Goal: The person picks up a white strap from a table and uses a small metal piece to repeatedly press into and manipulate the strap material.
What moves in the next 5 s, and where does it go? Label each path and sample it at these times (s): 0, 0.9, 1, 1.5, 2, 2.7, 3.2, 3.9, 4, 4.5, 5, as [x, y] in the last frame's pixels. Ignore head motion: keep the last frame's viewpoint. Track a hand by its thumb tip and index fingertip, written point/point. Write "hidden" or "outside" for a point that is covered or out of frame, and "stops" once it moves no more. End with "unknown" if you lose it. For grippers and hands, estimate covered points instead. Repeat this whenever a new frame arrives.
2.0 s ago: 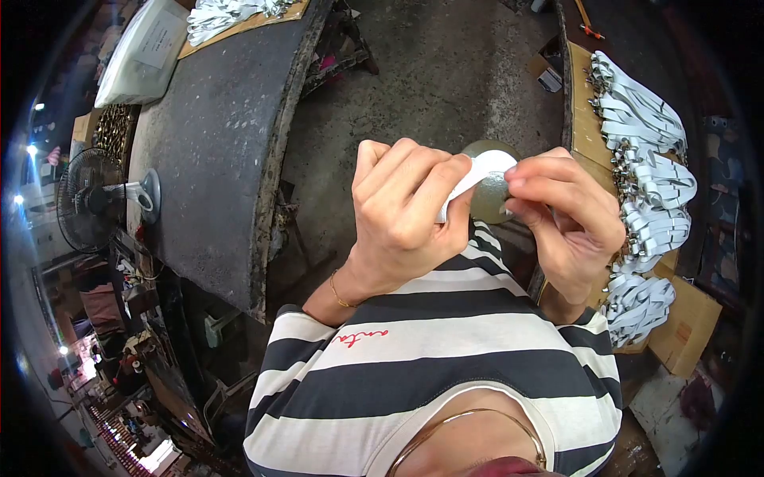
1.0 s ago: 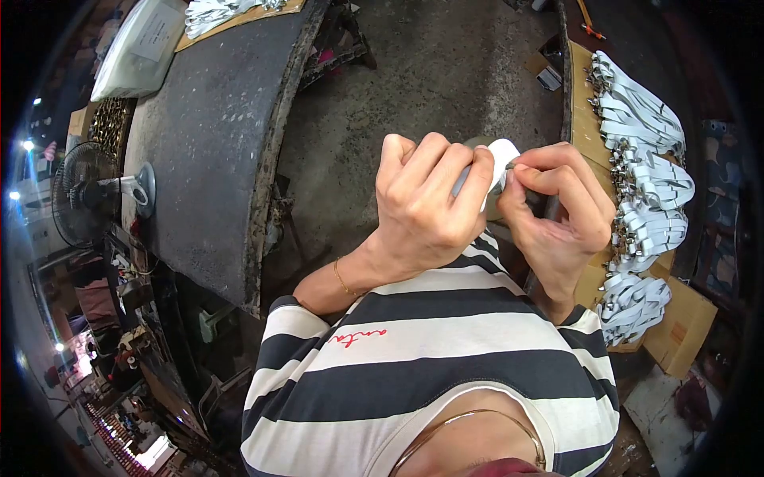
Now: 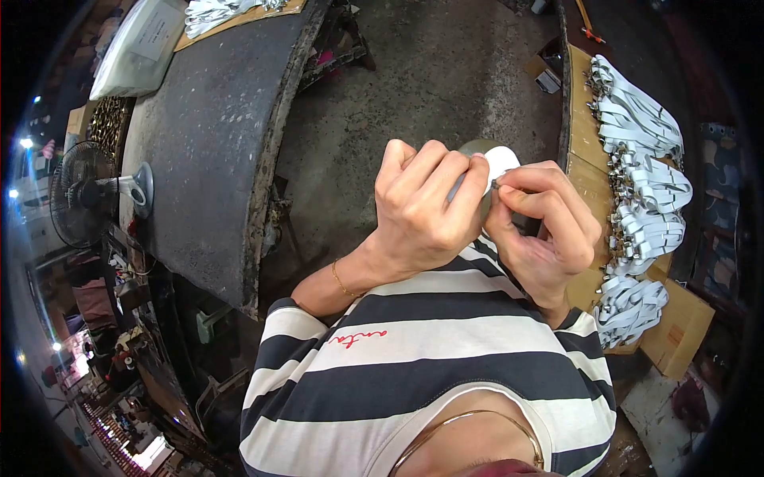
white woven strap: [499, 162] [485, 166] [483, 168] [466, 170] [423, 174] [336, 203] [323, 268] [410, 275] [439, 274] [511, 256] [530, 250]
small gray metal piece: [497, 185] [494, 174] [496, 171] [474, 180] [412, 198] [312, 231] [351, 247] [452, 237] [470, 234] [535, 243] [535, 235]
left hand: [471, 190]/[477, 160] [455, 185]/[467, 166] [450, 187]/[465, 167] [438, 189]/[446, 171] [398, 197]/[401, 178] [323, 222]/[317, 211] [300, 256]/[289, 251] [389, 262]/[363, 256] [410, 260]/[394, 255] [491, 222]/[505, 217] [501, 200]/[518, 199]
right hand: [497, 193]/[510, 197] [494, 187]/[510, 189] [498, 182]/[512, 186] [477, 189]/[490, 196] [417, 209]/[420, 211] [320, 237]/[316, 247] [353, 260]/[364, 233] [459, 252]/[473, 221] [486, 240]/[489, 207] [531, 253]/[544, 233] [539, 227]/[545, 214]

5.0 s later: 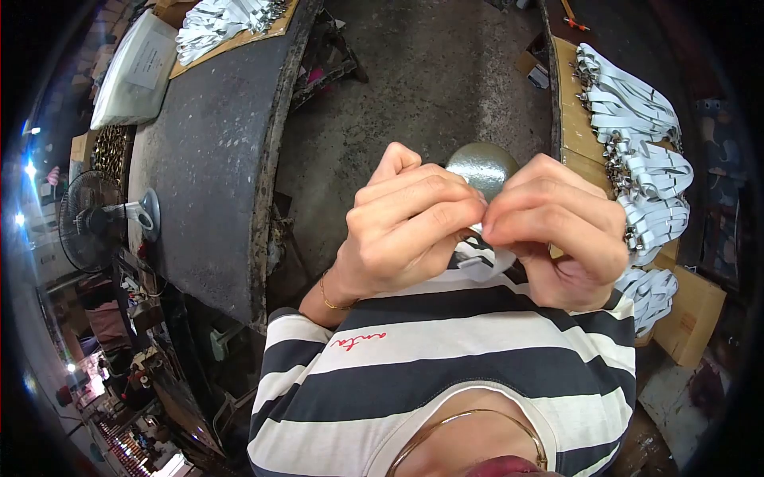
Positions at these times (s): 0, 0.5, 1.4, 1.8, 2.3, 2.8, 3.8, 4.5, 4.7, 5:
white woven strap: [493, 259] [498, 259] [466, 289] [452, 296] [459, 273] [461, 253] [441, 262] [437, 250] [435, 253] [442, 253]
small gray metal piece: [486, 245] [487, 236] [474, 249] [478, 244] [483, 237] [475, 204] hidden [428, 211] [449, 218] [450, 219]
left hand: [463, 211]/[474, 209] [461, 225]/[471, 222] [465, 266]/[461, 243] [460, 274]/[464, 247] [465, 263]/[464, 233] [462, 237]/[457, 215] [447, 244]/[431, 223] [438, 231]/[433, 211] [438, 238]/[434, 219] [431, 222]/[433, 218]
right hand: [499, 234]/[495, 223] [484, 235]/[495, 230] [472, 251]/[475, 235] [474, 257]/[470, 259] [484, 230]/[492, 223] [477, 205]/[487, 196] [434, 225]/[441, 226] [432, 206]/[441, 197] [456, 220]/[464, 204] [442, 232]/[446, 226]

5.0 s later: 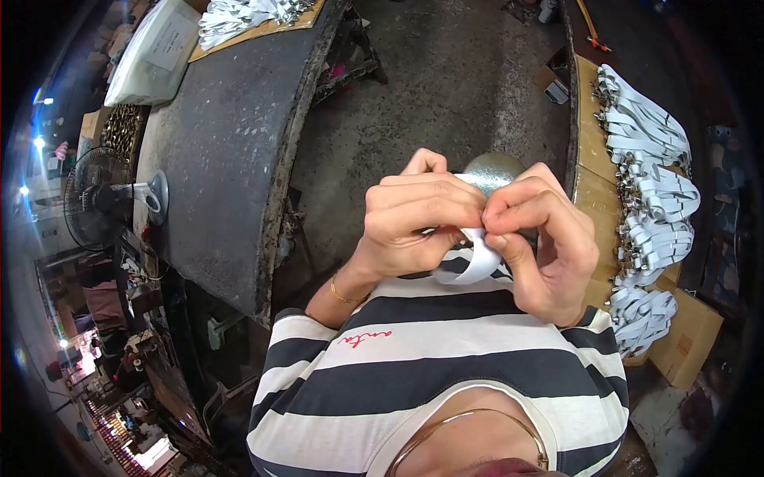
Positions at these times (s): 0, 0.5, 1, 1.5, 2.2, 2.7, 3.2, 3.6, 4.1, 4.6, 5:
white woven strap: [481, 258] [490, 251] [494, 256] [527, 265] [525, 267] [399, 285] [315, 299] [267, 290] [254, 284] [256, 270] [264, 254]
small gray metal piece: [501, 225] [500, 227] hidden hidden [551, 253] [495, 259] [298, 290] [265, 277] [235, 264] [248, 252] [251, 229]
left hand: [471, 226]/[478, 224] [470, 218]/[473, 221] [466, 218]/[474, 225] [499, 225]/[516, 232] [521, 237]/[517, 234] [424, 288]/[392, 269] [301, 253]/[293, 265] [254, 260]/[245, 259] [245, 255]/[234, 256] [246, 239]/[238, 242] [254, 235]/[243, 233]
right hand: [485, 237]/[494, 232] [498, 231]/[505, 215] [486, 233]/[498, 230] [536, 245]/[545, 247] [544, 255]/[557, 249] [482, 271]/[496, 261] [310, 292]/[294, 287] [274, 274]/[234, 270] [239, 270]/[225, 251] [255, 255]/[233, 245] [245, 235]/[249, 229]

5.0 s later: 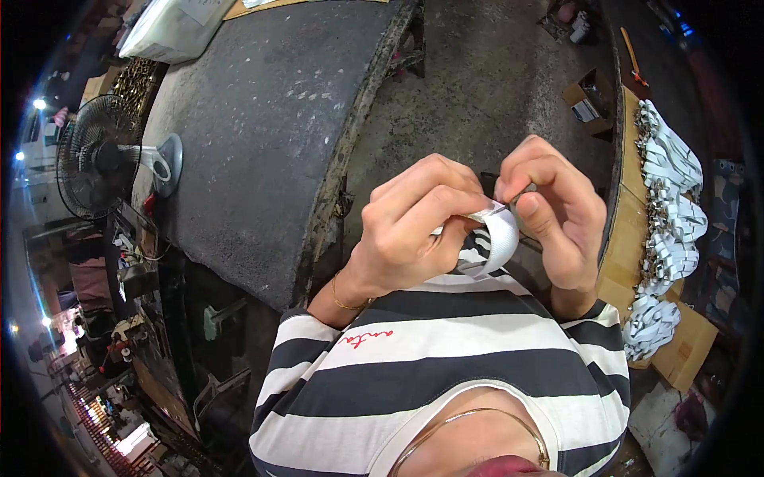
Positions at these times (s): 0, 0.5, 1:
white woven strap: [501, 231] [546, 224] [637, 229]
small gray metal piece: [523, 196] [561, 199] [660, 200]
left hand: [462, 205]/[479, 199] [518, 192]/[534, 188] [616, 201]/[635, 202]
right hand: [509, 202]/[509, 196] [551, 204]/[563, 190] [655, 202]/[650, 196]

